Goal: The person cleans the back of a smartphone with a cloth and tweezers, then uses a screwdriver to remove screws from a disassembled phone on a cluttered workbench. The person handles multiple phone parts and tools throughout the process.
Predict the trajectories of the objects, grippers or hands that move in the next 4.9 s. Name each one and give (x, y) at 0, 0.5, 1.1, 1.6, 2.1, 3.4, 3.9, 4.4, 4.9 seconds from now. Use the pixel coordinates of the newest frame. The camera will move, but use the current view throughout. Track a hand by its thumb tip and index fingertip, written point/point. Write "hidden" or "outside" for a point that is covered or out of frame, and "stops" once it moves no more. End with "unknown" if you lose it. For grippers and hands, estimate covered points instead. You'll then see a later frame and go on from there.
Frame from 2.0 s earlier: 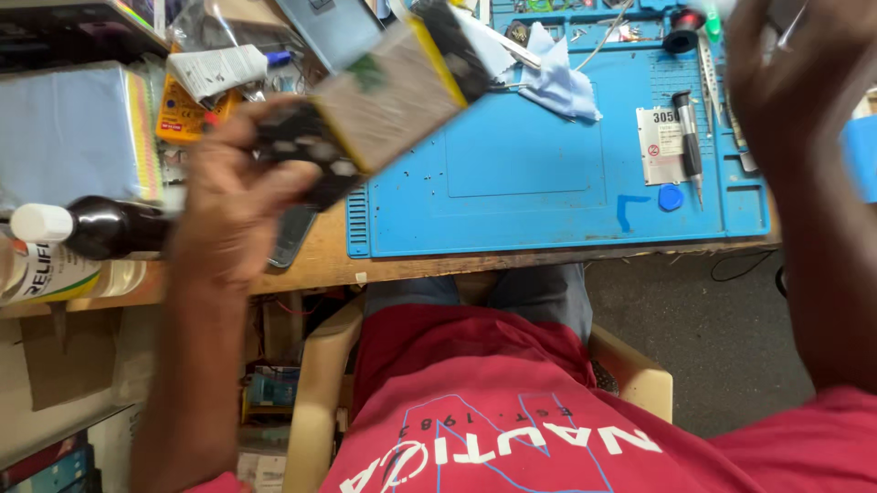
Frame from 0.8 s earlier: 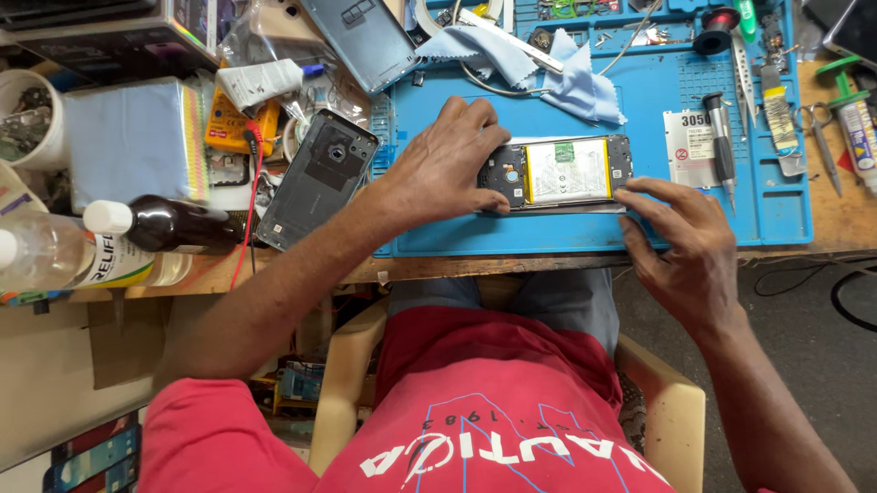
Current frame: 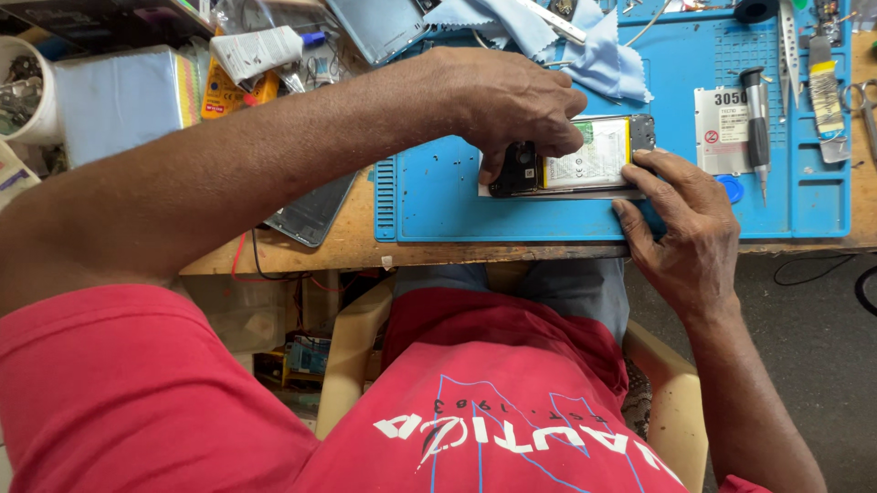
black motherboard cover plate: (517, 168) (473, 160) (431, 95) stops
light blue cleaning cloth: (606, 60) (606, 60) (606, 60) (606, 60) (606, 60) (613, 42) (557, 113) outside outside
left hand: (490, 178)/(544, 156) (472, 129)/(466, 131) (434, 172)/(468, 161) (454, 200)/(489, 176) (462, 193)/(496, 174) (433, 210)/(427, 177) (162, 266)/(67, 257) outside outside
right hand: (617, 205)/(627, 169) (613, 200)/(624, 173) (616, 205)/(624, 174) (614, 200)/(620, 168) (615, 201)/(623, 173) (626, 49)/(642, 37) (501, 108)/(499, 100) outside outside

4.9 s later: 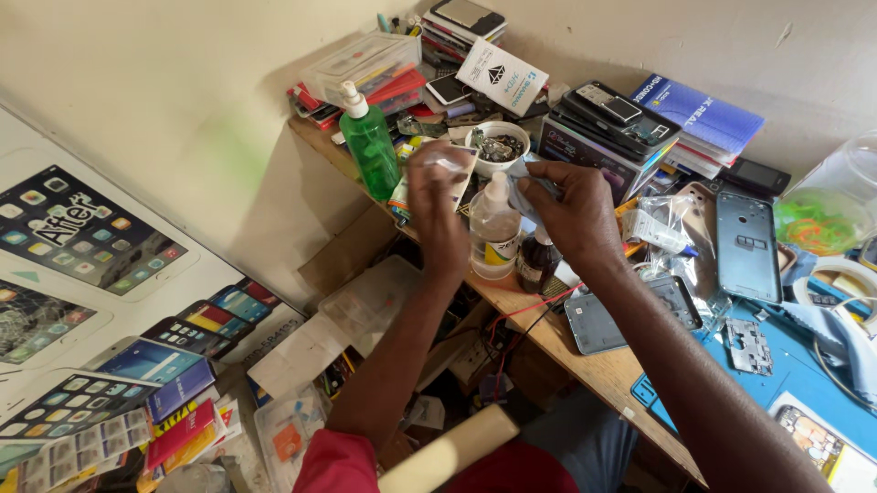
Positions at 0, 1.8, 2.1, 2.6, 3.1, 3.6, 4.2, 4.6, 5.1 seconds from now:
light blue cleaning cloth: (532, 181) outside (809, 462) (808, 465) (805, 465) outside (830, 466) (811, 459) (806, 453)
left hand: (443, 167)/(456, 147) (608, 317)/(597, 265) (781, 454)/(826, 407) (776, 453)/(806, 406) (773, 451)/(808, 405) (773, 454)/(807, 406) (779, 454)/(811, 407) (774, 452)/(807, 405) (772, 453)/(809, 407)
right hand: (523, 183)/(526, 172) outside outside/(804, 466) outside/(800, 467) outside/(802, 472) outside/(870, 484) outside/(817, 465) outside/(806, 462) outside/(794, 452)

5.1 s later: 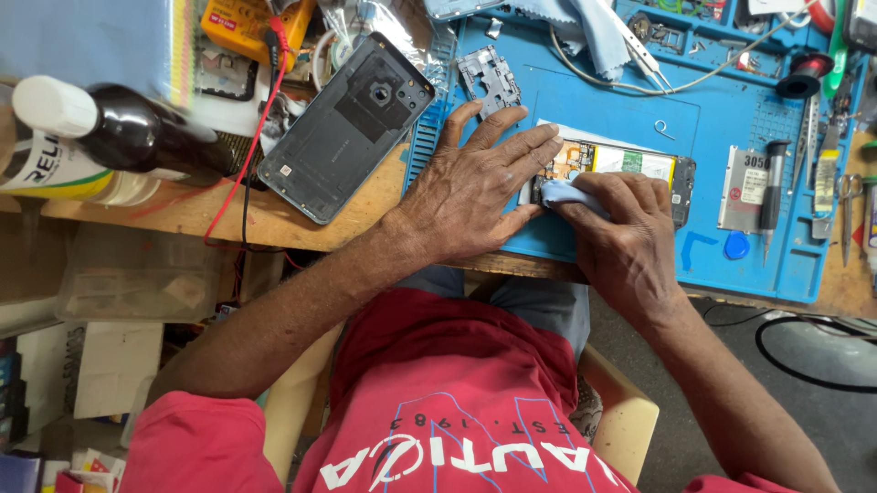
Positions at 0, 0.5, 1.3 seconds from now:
light blue cleaning cloth: (565, 194) (571, 211) (628, 208)
right hand: (581, 226)/(555, 198) (583, 235)/(568, 220) (631, 221)/(615, 210)

